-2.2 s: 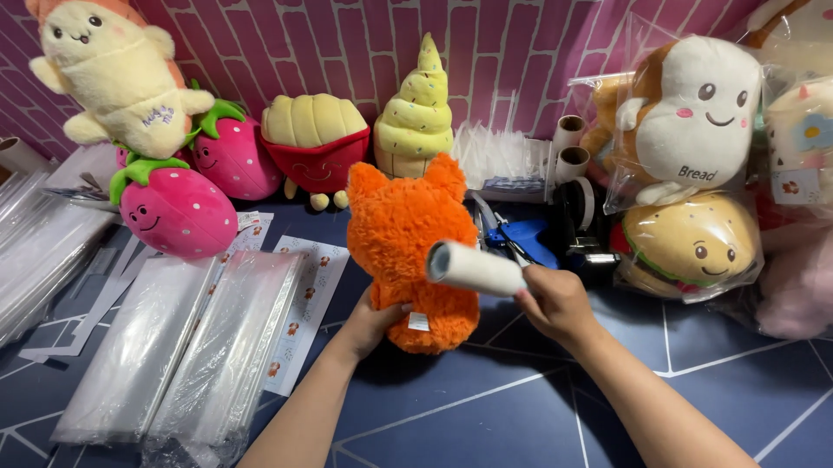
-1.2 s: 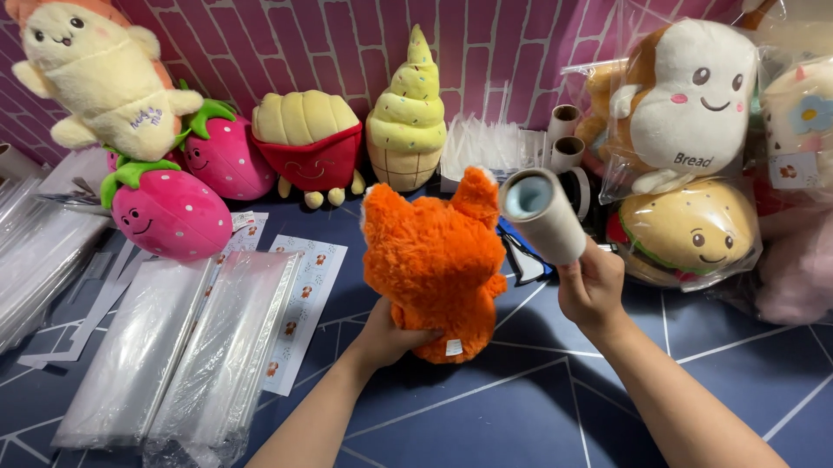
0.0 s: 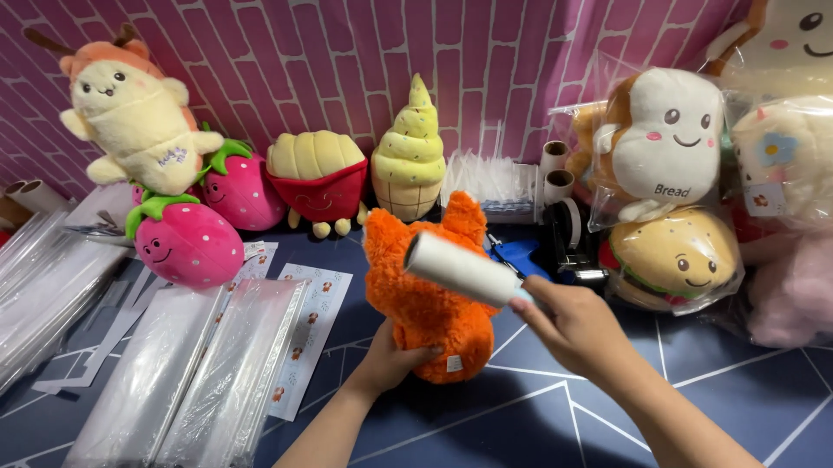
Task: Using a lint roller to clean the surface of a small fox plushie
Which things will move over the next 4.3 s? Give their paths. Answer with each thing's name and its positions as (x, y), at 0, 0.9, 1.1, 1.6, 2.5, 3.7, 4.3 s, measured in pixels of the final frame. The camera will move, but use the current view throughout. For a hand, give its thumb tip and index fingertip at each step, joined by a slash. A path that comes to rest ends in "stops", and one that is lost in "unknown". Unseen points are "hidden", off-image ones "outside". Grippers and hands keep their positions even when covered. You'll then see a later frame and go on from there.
orange fox plushie: (429, 289) (410, 282) (412, 279) (449, 288) (439, 284) (406, 275) (429, 274)
lint roller with light blue handle: (463, 270) (456, 264) (426, 306) (458, 306) (419, 325) (406, 311) (390, 346)
left hand: (443, 348)/(438, 309) (436, 334)/(407, 304) (434, 337)/(408, 295) (448, 350)/(435, 307) (452, 353)/(432, 315) (467, 357)/(434, 316) (461, 349)/(438, 317)
right hand: (515, 305)/(539, 314) (503, 315)/(520, 322) (481, 349)/(508, 353) (521, 323)/(534, 322) (481, 355)/(506, 358) (458, 345)/(472, 347) (449, 368)/(472, 366)

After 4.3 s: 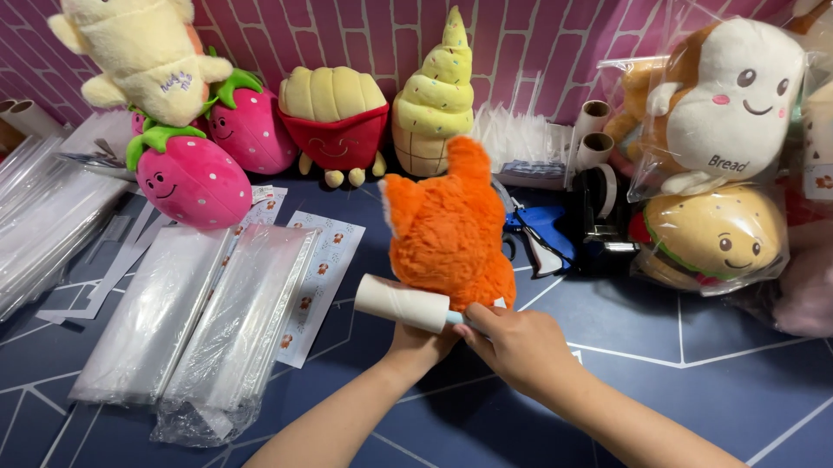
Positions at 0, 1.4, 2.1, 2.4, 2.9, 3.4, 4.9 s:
orange fox plushie: (449, 234) (444, 225) (448, 228) (448, 229) (445, 228) (438, 224) (462, 257)
lint roller with light blue handle: (404, 304) (420, 293) (485, 266) (509, 223) (522, 211) (499, 236) (631, 252)
left hand: (477, 313)/(454, 279) (465, 304)/(444, 267) (441, 310)/(426, 258) (436, 305)/(435, 255) (459, 301)/(422, 241) (452, 285)/(417, 230) (475, 322)/(457, 272)
right hand: (462, 330)/(487, 331) (476, 314)/(490, 317) (519, 297)/(514, 295) (533, 262)/(521, 270) (533, 262)/(516, 283) (519, 280)/(506, 289) (618, 297)/(591, 306)

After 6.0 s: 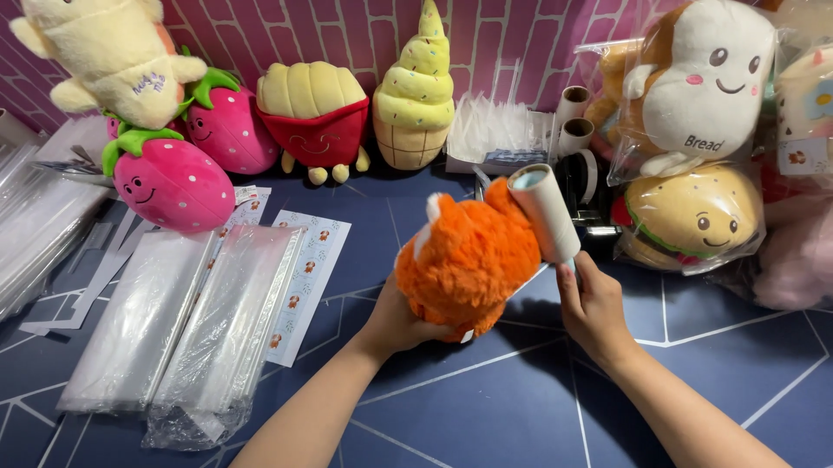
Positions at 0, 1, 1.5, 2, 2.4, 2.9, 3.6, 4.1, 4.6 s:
orange fox plushie: (465, 263) (449, 246) (501, 316) (451, 256) (434, 232) (421, 222) (403, 217) (401, 215) (393, 219)
lint roller with light blue handle: (547, 214) (549, 211) (517, 227) (517, 264) (513, 266) (490, 311) (485, 297) (451, 342) (474, 277)
left hand: (477, 327)/(452, 269) (459, 321)/(442, 265) (475, 323)/(463, 294) (476, 319)/(459, 266) (432, 272)/(427, 249) (415, 264)/(412, 236) (388, 257)/(391, 234) (402, 261)/(401, 236) (419, 269)/(402, 225)
right hand: (566, 267)/(563, 278) (558, 267)/(549, 281) (558, 265)/(560, 250) (551, 292)/(549, 287) (552, 285)/(558, 297) (529, 311)/(540, 311) (527, 312)/(542, 315) (503, 341)/(529, 333) (517, 301)/(521, 284)

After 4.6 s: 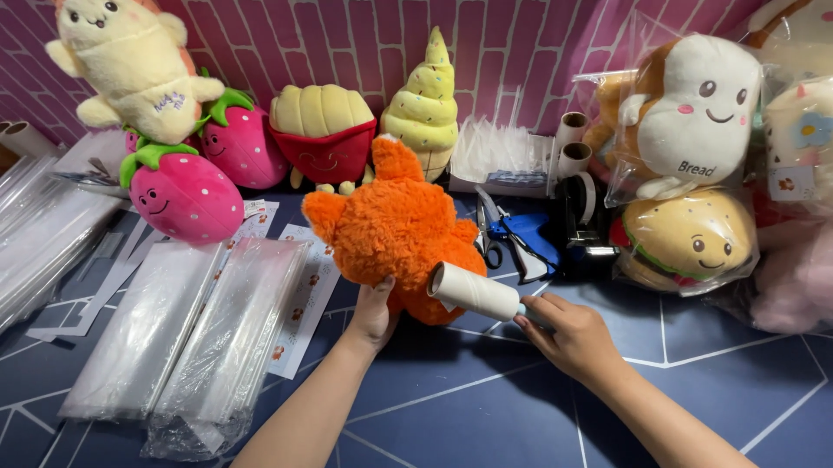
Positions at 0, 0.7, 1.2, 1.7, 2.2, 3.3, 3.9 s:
orange fox plushie: (397, 234) (399, 231) (398, 232) (391, 234) (393, 237) (401, 270) (414, 256)
lint roller with light blue handle: (475, 292) (448, 331) (447, 326) (453, 326) (448, 339) (496, 271) (487, 291)
left hand: (422, 284)/(406, 241) (403, 271)/(378, 238) (406, 275)/(382, 239) (396, 271)/(379, 242) (384, 265)/(387, 247) (369, 276)/(369, 245) (385, 267)/(385, 249)
right hand: (517, 317)/(521, 300) (503, 338)/(506, 324) (500, 336)/(504, 321) (504, 331)/(509, 319) (502, 345)/(508, 331) (527, 315)/(535, 325) (519, 329)/(513, 325)

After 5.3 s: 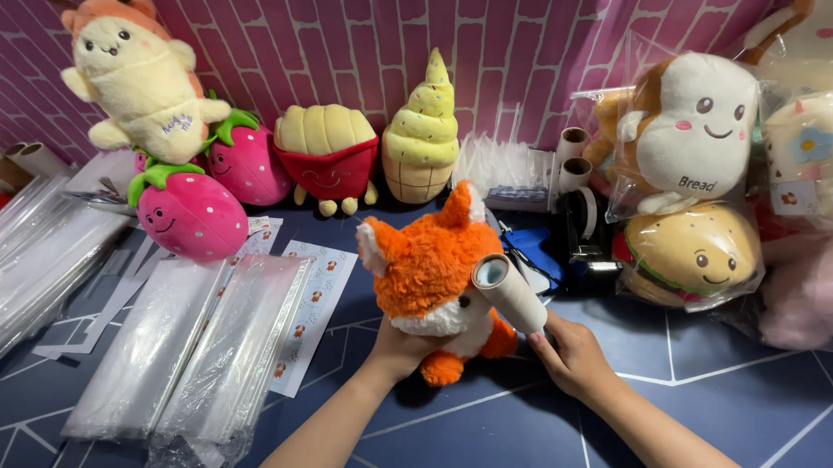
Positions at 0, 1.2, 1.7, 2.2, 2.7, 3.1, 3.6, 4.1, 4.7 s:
orange fox plushie: (436, 283) (466, 280) (455, 274) (455, 277) (446, 268) (454, 273) (449, 275) (438, 277) (453, 276)
lint roller with light blue handle: (510, 294) (530, 193) (432, 305) (523, 202) (409, 301) (470, 228) (492, 217) (463, 234) (400, 314)
left hand: (458, 326)/(447, 287) (462, 334)/(441, 278) (465, 328)/(447, 279) (455, 328)/(432, 282) (446, 324)/(425, 274) (453, 324)/(428, 272) (452, 330)/(417, 268) (451, 324)/(425, 279) (450, 327)/(434, 274)
right hand: (534, 334)/(526, 320) (583, 246)/(590, 240) (518, 339)/(491, 311) (580, 266)/(574, 232) (478, 350)/(466, 326) (534, 291)/(527, 267) (549, 288)/(541, 260) (522, 311)/(514, 280) (479, 368)/(462, 341)

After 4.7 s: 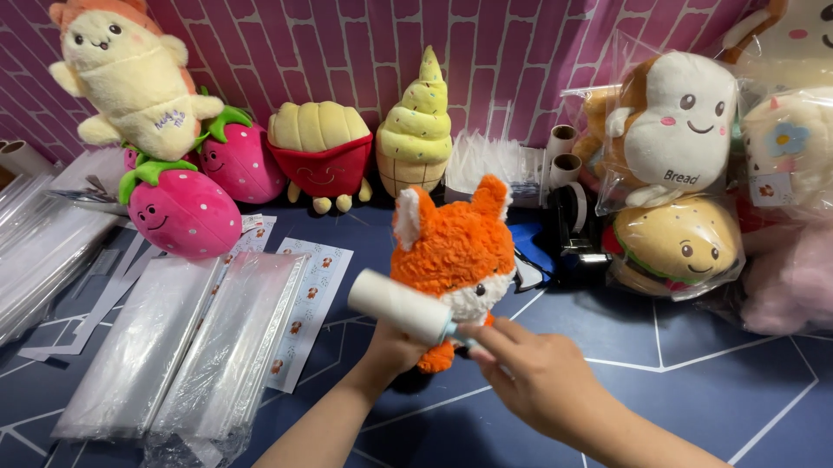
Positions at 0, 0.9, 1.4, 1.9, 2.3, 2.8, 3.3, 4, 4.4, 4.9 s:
orange fox plushie: (452, 269) (439, 267) (441, 264) (443, 263) (442, 264) (426, 259) (425, 256) (431, 261) (400, 237) (432, 252)
lint roller with light blue handle: (401, 307) (485, 223) (503, 216) (521, 205) (513, 219) (465, 231) (482, 223) (479, 234) (529, 196) (491, 215)
left hand: (450, 320)/(432, 268) (436, 317)/(416, 268) (453, 329)/(422, 271) (454, 325)/(426, 269) (456, 325)/(424, 268) (447, 313)/(416, 262) (445, 310)/(416, 263) (451, 313)/(418, 265) (419, 287)/(392, 252) (447, 306)/(419, 258)
right hand: (479, 358)/(462, 332) (555, 277)/(547, 255) (521, 280)/(526, 263) (522, 281)/(536, 260) (523, 289)/(536, 279) (484, 298)/(493, 291) (496, 289)/(506, 274) (497, 288)/(501, 280) (544, 259)/(545, 258) (513, 271)/(518, 262)

